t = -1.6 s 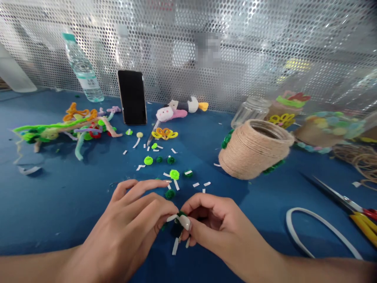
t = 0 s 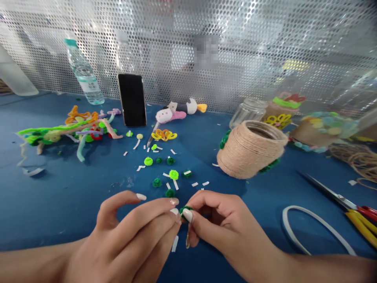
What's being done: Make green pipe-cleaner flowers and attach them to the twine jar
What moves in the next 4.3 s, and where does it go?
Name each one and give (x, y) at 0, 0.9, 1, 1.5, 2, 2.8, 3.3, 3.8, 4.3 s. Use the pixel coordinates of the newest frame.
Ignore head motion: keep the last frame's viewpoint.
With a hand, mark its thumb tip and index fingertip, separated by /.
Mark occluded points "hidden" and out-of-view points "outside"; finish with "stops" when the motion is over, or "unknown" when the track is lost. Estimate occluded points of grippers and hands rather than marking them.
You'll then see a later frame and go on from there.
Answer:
dark green pipe-cleaner flower: (184, 212) (193, 187) (188, 193) (191, 204) (194, 207) stops
dark green pipe-cleaner flower: (157, 182) (157, 182) (157, 182) (157, 182) (165, 194) (182, 197) (176, 210) (175, 216) (179, 216)
right hand: (176, 220)/(183, 223) (190, 186)/(191, 196) (188, 191)/(188, 199) (196, 198)/(187, 203) (184, 200)/(179, 204) (182, 195)/(183, 202) (176, 210)/(170, 208) (175, 211)/(165, 215) (176, 223)/(175, 212)

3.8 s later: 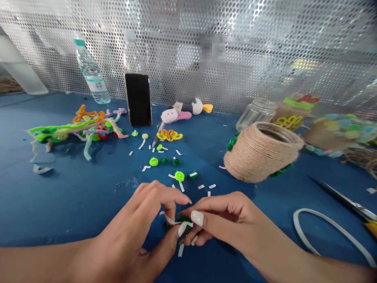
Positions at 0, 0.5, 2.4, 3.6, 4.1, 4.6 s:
dark green pipe-cleaner flower: (184, 221) (187, 221) (202, 179) stops
large lime green pipe-cleaner flower: (180, 176) (180, 176) (180, 176) (177, 180) (181, 185) (179, 180)
right hand: (185, 216)/(173, 219) (185, 229)/(183, 217) (203, 175)/(205, 172) unknown

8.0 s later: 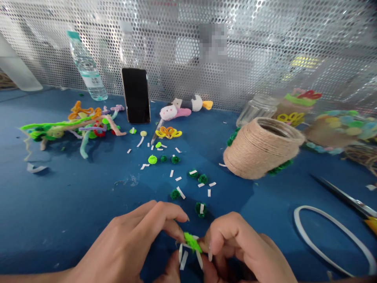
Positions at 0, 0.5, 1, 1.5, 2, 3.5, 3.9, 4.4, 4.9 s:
large lime green pipe-cleaner flower: (192, 242) (192, 243) (197, 227) (194, 232) (263, 218) (275, 229) stops
white double-sided tape loop: (334, 242) (334, 242) (334, 242) (334, 242) (334, 242) outside (301, 271) (317, 279) outside
left hand: (159, 246)/(186, 221) (164, 243)/(188, 238) (165, 239)/(185, 220) (173, 233)/(183, 245) (180, 227)/(185, 220) unknown

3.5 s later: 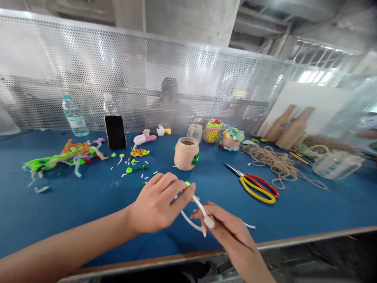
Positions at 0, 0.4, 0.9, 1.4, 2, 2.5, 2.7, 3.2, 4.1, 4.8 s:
white double-sided tape loop: (193, 212) (194, 196) (204, 201) (211, 203) (212, 205) (206, 205) stops
left hand: (186, 196)/(194, 189) (201, 206)/(214, 199) (200, 207)/(215, 199) (211, 224)/(222, 216) (211, 226)/(215, 230) (160, 177)/(163, 173) (166, 174)/(165, 172) (164, 174)/(164, 171) (167, 172)/(166, 170) (167, 165)/(165, 164)
right hand: (205, 216)/(191, 221) (205, 226)/(199, 200) (205, 224)/(202, 208) (209, 229)/(200, 225) (205, 230)/(197, 224) (205, 226)/(198, 223) (207, 227)/(200, 225) stops

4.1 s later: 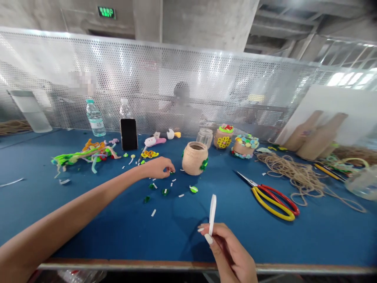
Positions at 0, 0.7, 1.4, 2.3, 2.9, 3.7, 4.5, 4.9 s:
white double-sided tape loop: (213, 215) (214, 215) (212, 214) (213, 214) (212, 214) (202, 214) (213, 209) (213, 211)
left hand: (175, 175)/(174, 172) (175, 168)/(174, 166) (157, 168)/(157, 167) (161, 177)/(167, 174) (150, 185)/(150, 187) (190, 234)/(198, 215) (205, 227)/(210, 227) (213, 219)/(218, 225)
right hand: (211, 235)/(204, 233) (213, 237)/(204, 232) (211, 234)/(203, 231) (210, 236)/(203, 230) (210, 234)/(204, 231) (198, 232)/(192, 223) (207, 234)/(199, 221) (211, 235)/(202, 226)

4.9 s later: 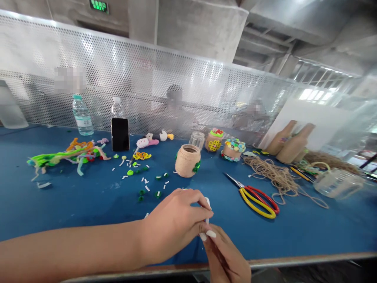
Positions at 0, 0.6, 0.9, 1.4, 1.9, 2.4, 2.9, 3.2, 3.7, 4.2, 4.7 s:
white double-sided tape loop: (207, 212) (210, 217) (209, 216) (210, 217) (210, 213) (212, 213) (211, 213) (208, 216) (211, 210) (218, 208) (207, 205)
left hand: (207, 220)/(212, 226) (212, 214)/(216, 217) (211, 210)/(216, 222) (210, 210)/(215, 219) (209, 213)/(219, 214) (205, 209)/(218, 218) (209, 209)/(214, 223) (210, 207)/(215, 222) (206, 208)/(213, 218) (209, 214)/(218, 224) (216, 242)/(223, 232)
right hand: (205, 237)/(197, 228) (206, 228)/(206, 218) (206, 227)/(205, 219) (206, 225)/(206, 215) (208, 223)/(205, 216) (206, 222)/(202, 218) (206, 220)/(203, 212) (204, 219)/(199, 212) (205, 217)/(206, 201) (204, 222)/(198, 215) (213, 227)/(206, 214)

